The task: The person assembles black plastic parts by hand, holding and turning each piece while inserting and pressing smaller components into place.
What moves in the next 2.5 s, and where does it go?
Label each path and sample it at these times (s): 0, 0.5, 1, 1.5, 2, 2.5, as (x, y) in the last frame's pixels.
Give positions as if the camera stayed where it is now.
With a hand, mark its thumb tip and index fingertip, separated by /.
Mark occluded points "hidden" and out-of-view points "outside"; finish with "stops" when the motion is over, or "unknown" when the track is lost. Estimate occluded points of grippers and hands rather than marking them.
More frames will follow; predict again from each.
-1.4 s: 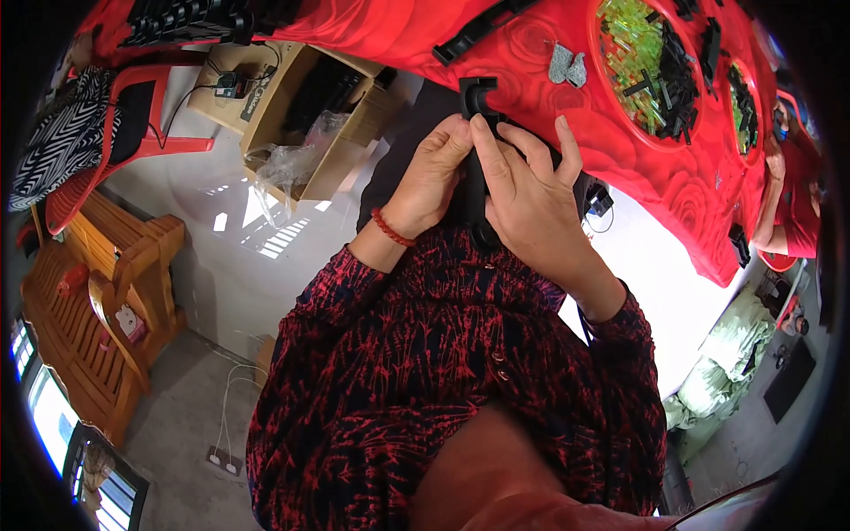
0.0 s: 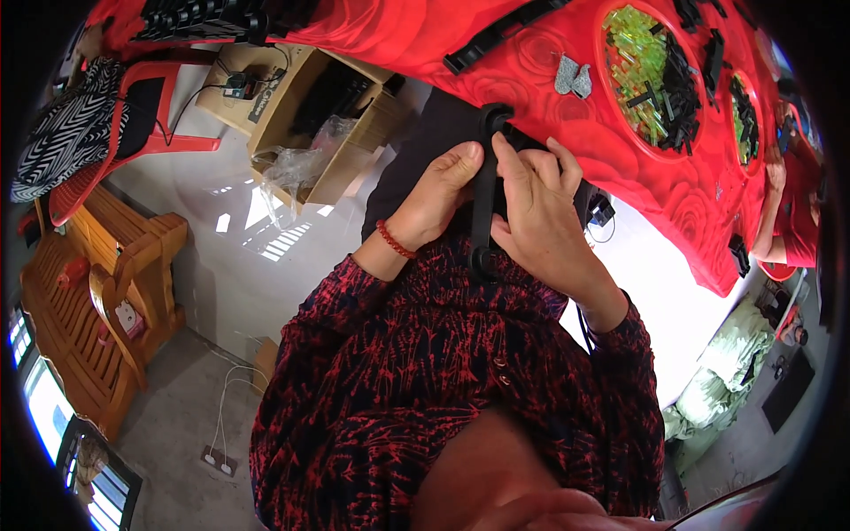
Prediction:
long black plastic bracket with curved ends: (485, 192) (469, 204) (459, 135) (454, 134) (479, 163) (485, 161)
left hand: (473, 143)/(496, 151) (476, 166)/(499, 167) (421, 127)/(474, 122) (423, 131)/(467, 124) (467, 152)/(494, 145) (481, 154)/(498, 154)
right hand: (498, 214)/(497, 140) (522, 193)/(524, 127) (515, 187)/(530, 157) (500, 211)/(513, 167) (499, 191)/(484, 121) (504, 182)/(504, 110)

